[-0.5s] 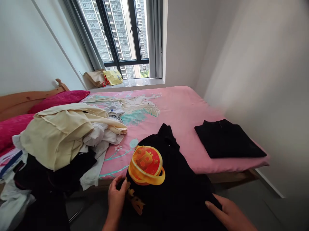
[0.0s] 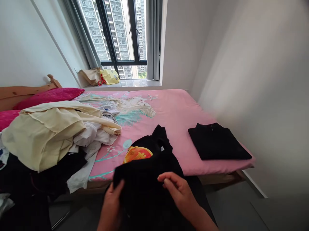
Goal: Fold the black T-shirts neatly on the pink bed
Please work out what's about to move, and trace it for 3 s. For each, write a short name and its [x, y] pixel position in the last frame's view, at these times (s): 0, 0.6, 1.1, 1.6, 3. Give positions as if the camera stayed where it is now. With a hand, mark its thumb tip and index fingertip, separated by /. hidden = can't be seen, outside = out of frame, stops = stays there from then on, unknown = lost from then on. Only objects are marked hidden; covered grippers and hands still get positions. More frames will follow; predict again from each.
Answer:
black T-shirt with orange planet print: [147, 176] [135, 173] [143, 177] [146, 175] [153, 171]
left hand: [123, 185]/[123, 178] [98, 187]/[100, 176] [106, 184]/[111, 183] [139, 184]/[134, 174] [142, 173]/[144, 171]
right hand: [165, 182]/[159, 181] [150, 169]/[152, 161] [164, 147]/[163, 150] [163, 143]/[162, 150] [179, 171]/[177, 174]

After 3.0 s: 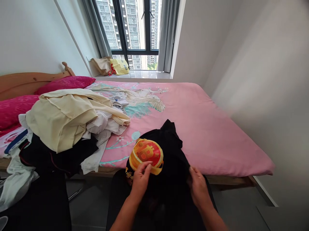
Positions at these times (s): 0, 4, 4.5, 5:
black T-shirt with orange planet print: [162, 164] [159, 77] [173, 109] [183, 130]
right hand: [189, 167]/[186, 169] outside unknown

